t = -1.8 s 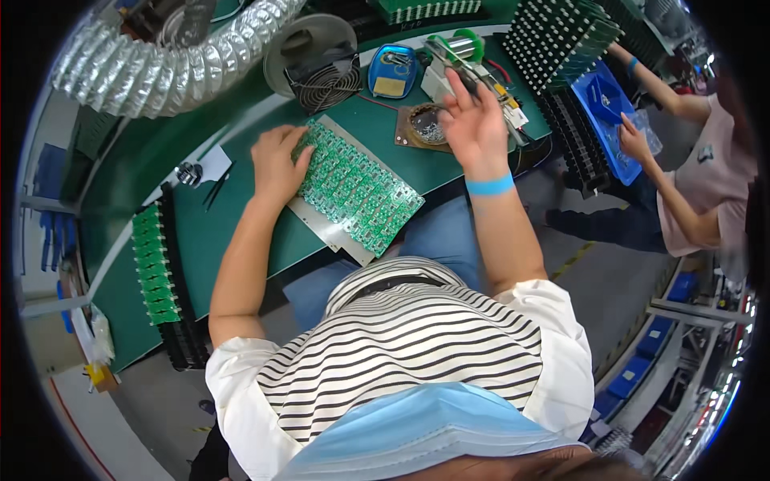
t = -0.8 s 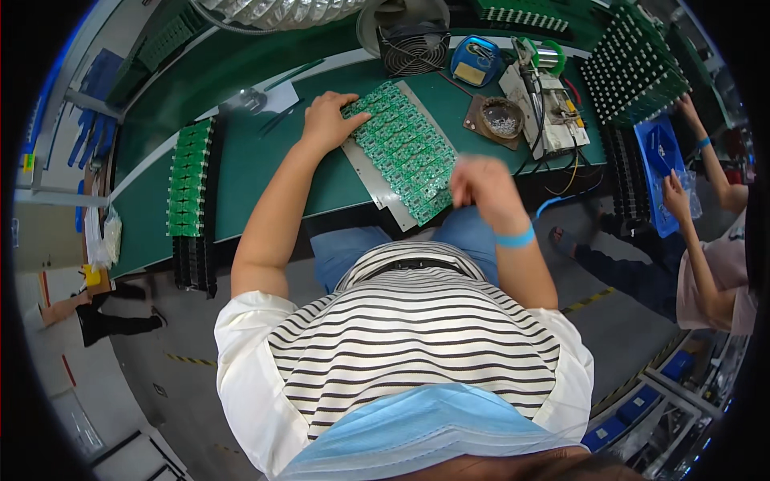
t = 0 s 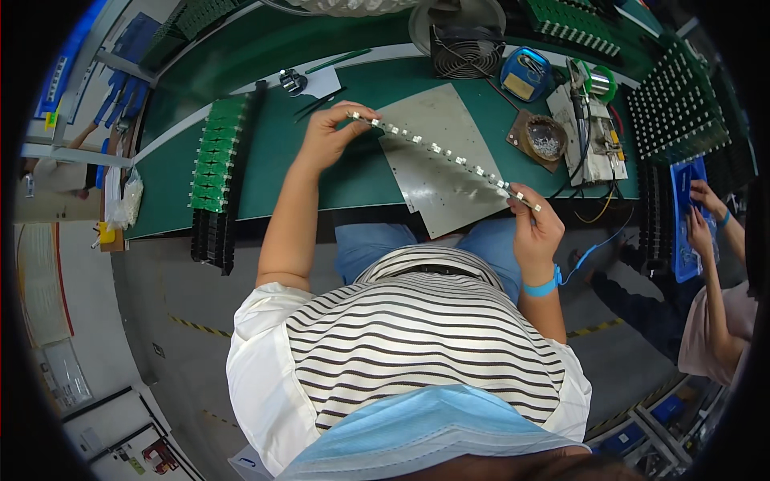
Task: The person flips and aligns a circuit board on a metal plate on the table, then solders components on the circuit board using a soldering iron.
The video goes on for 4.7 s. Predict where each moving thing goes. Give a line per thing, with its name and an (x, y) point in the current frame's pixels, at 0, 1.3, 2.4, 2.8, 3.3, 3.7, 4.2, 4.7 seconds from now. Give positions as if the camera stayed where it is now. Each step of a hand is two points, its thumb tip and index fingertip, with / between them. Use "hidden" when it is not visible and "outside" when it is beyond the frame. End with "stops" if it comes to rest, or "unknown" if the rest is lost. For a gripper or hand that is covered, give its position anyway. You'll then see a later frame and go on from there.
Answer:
green circuit board panel with white connectors: (443, 153) (438, 187) (373, 160) (398, 140) (385, 156) (449, 155) (636, 224) (701, 167)
left hand: (367, 125)/(374, 116) (342, 180)/(325, 124) (317, 158)/(314, 137) (372, 128)/(368, 107) (311, 157)/(357, 112) (346, 187)/(433, 100) (378, 130)/(424, 76) (334, 109)/(341, 92)
right hand: (517, 198)/(514, 187) (500, 211)/(501, 195) (432, 222)/(442, 169) (461, 204)/(455, 174) (441, 219)/(436, 187) (453, 171)/(451, 166) (630, 194)/(629, 181) (715, 179)/(708, 169)

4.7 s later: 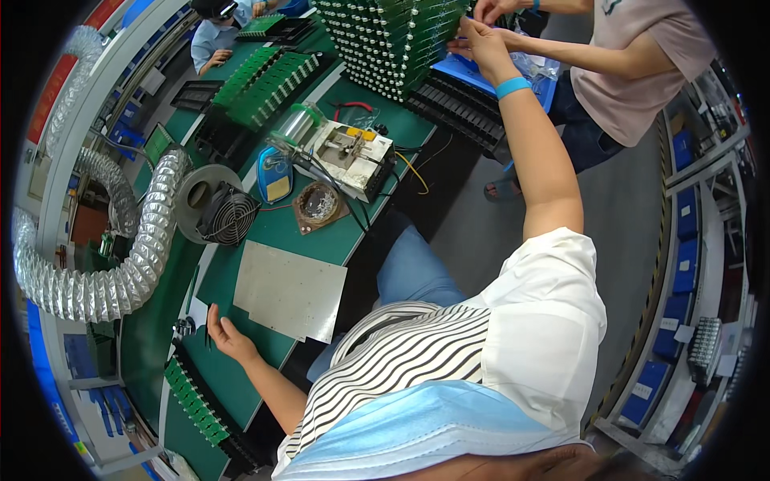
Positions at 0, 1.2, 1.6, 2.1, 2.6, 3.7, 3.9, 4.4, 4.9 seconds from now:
green circuit board panel with white connectors: (431, 36) (419, 46) (423, 43) (423, 35) (425, 28) (396, 56) stops
left hand: (220, 322)/(213, 307) (234, 316)/(234, 305) (235, 316)/(235, 306) (239, 316)/(237, 306) (242, 313)/(240, 305) (178, 303)/(182, 304) (175, 311)/(181, 310) (218, 433)/(230, 439) (222, 427)/(236, 434)
right hand: (459, 18)/(449, 22) (434, 35)/(429, 44) (437, 36)/(433, 46) (438, 38)/(435, 43) (443, 38)/(444, 38) (345, 322)/(347, 321) (347, 327)/(349, 326) (351, 321)/(349, 323) (349, 316)/(347, 319)

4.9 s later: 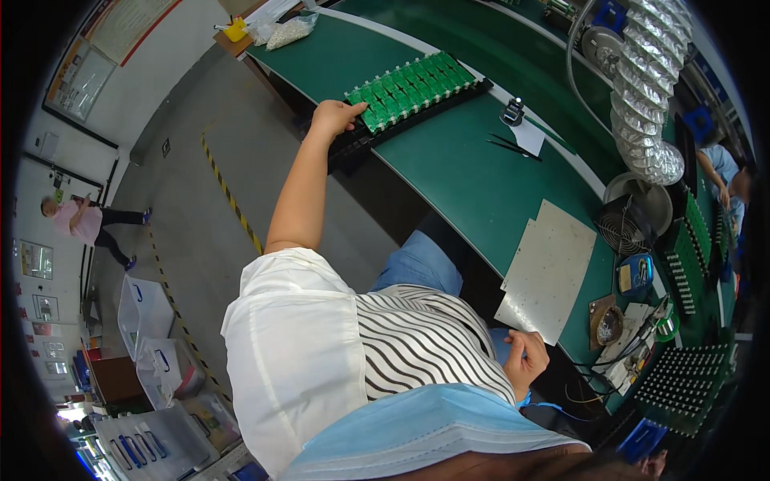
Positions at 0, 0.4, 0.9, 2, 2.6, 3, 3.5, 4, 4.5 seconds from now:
green circuit board panel with white connectors: (409, 90) (408, 90) (403, 83) (541, 239) (558, 239) (553, 236) (517, 268) (518, 256) (484, 177)
left hand: (365, 106)/(353, 121) (358, 97)/(355, 106) (347, 87)/(346, 89) (470, 158)/(500, 153) (490, 125)/(525, 168) (520, 163)/(548, 188) (539, 183)/(552, 244) (532, 164)/(555, 232) (475, 110)/(525, 165)
right hand: (511, 336)/(509, 333) (512, 334)/(509, 332) (512, 335)/(508, 333) (609, 309)/(591, 303) (618, 304)/(611, 309) (616, 297)/(609, 306) (609, 285)/(602, 295) (628, 270)/(600, 274) (639, 479)/outside

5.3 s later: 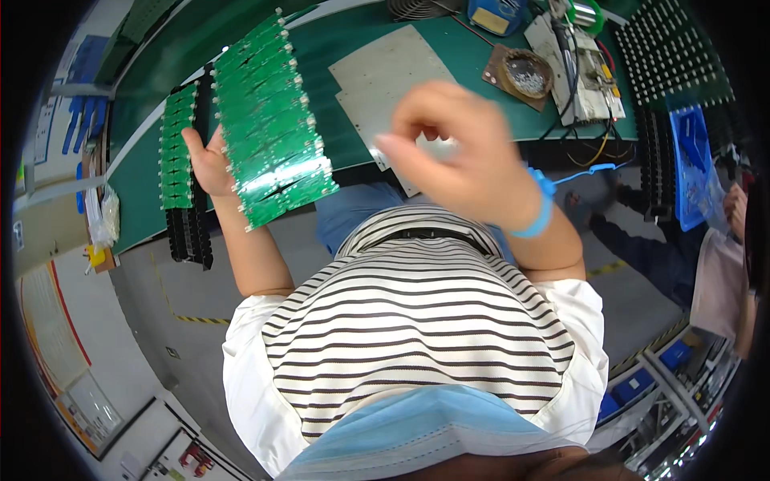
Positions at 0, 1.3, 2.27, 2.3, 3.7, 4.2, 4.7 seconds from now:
green circuit board panel with white connectors: (269, 123) hidden hidden hidden hidden (466, 102) (408, 121)
metal plate with green back: (391, 96) (388, 106) (381, 106) (380, 107) (388, 98) (473, 145) (404, 129)
left hand: (189, 131)/(239, 99) (280, 89)/(359, 71) (322, 93)/(352, 80) (323, 93)/(352, 81) (351, 97)/(369, 79) (399, 133)/(444, 90) (392, 144)/(435, 121)
right hand: (378, 148)/(395, 142) (481, 107)/(468, 118) (462, 111)/(453, 123) (460, 112)/(452, 123) (449, 118)/(453, 123) (435, 121)/(419, 94) (464, 141)/(429, 122)

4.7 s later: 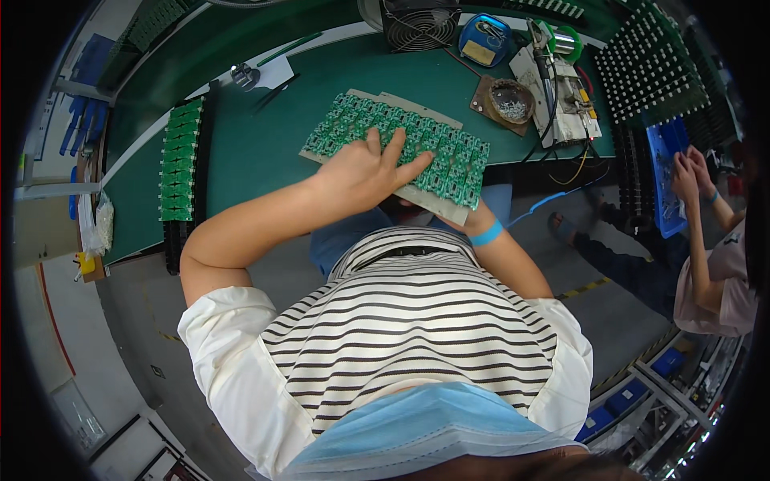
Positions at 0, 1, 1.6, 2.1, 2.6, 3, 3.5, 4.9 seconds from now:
metal plate with green back: (397, 154) (399, 161) (398, 162) (395, 146) (398, 137) stops
soldering iron: (543, 66) (543, 66) (543, 66) (543, 66) (543, 66) (543, 66) (565, 67) (538, 207)
left hand: (385, 167)/(425, 147) (381, 215)/(398, 158) (313, 169)/(306, 172) (318, 114)/(310, 112) (340, 158)/(321, 130) (377, 192)/(351, 137) (377, 162)/(359, 120) (448, 185)/(470, 174)
right hand: (451, 166)/(420, 148) (472, 160)/(471, 171) (466, 129)/(467, 125) (467, 132)/(464, 127) (496, 148)/(489, 136) (552, 105)/(530, 80) (570, 76)/(549, 59) (520, 225)/(519, 200)

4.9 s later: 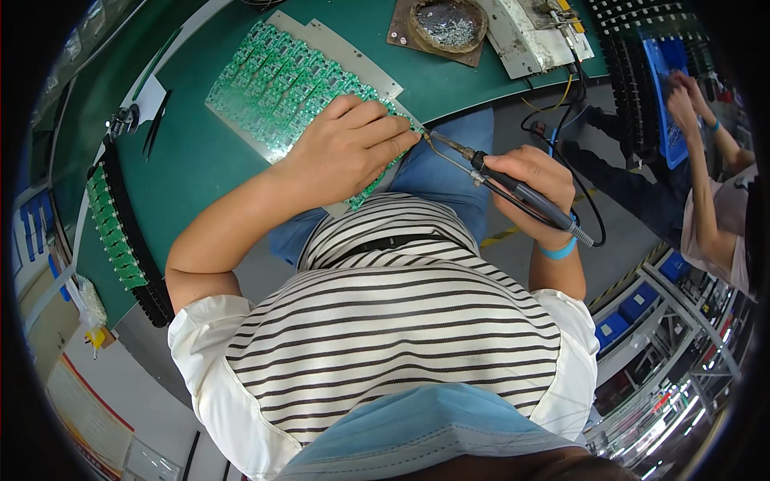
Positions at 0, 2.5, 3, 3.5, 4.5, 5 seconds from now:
soldering iron: (511, 189) (513, 113) (510, 191) (508, 189) (492, 172) (491, 167)
left hand: (385, 153)/(411, 132) (389, 151)/(409, 133) (387, 151)/(408, 133) (387, 152)/(409, 134) (371, 141)/(394, 120) (373, 140)/(395, 120)
right hand: (492, 189)/(484, 162) (491, 107)/(495, 74) (492, 189)/(483, 166) (492, 186)/(483, 160) (479, 172)/(467, 149) (480, 170)/(467, 146)

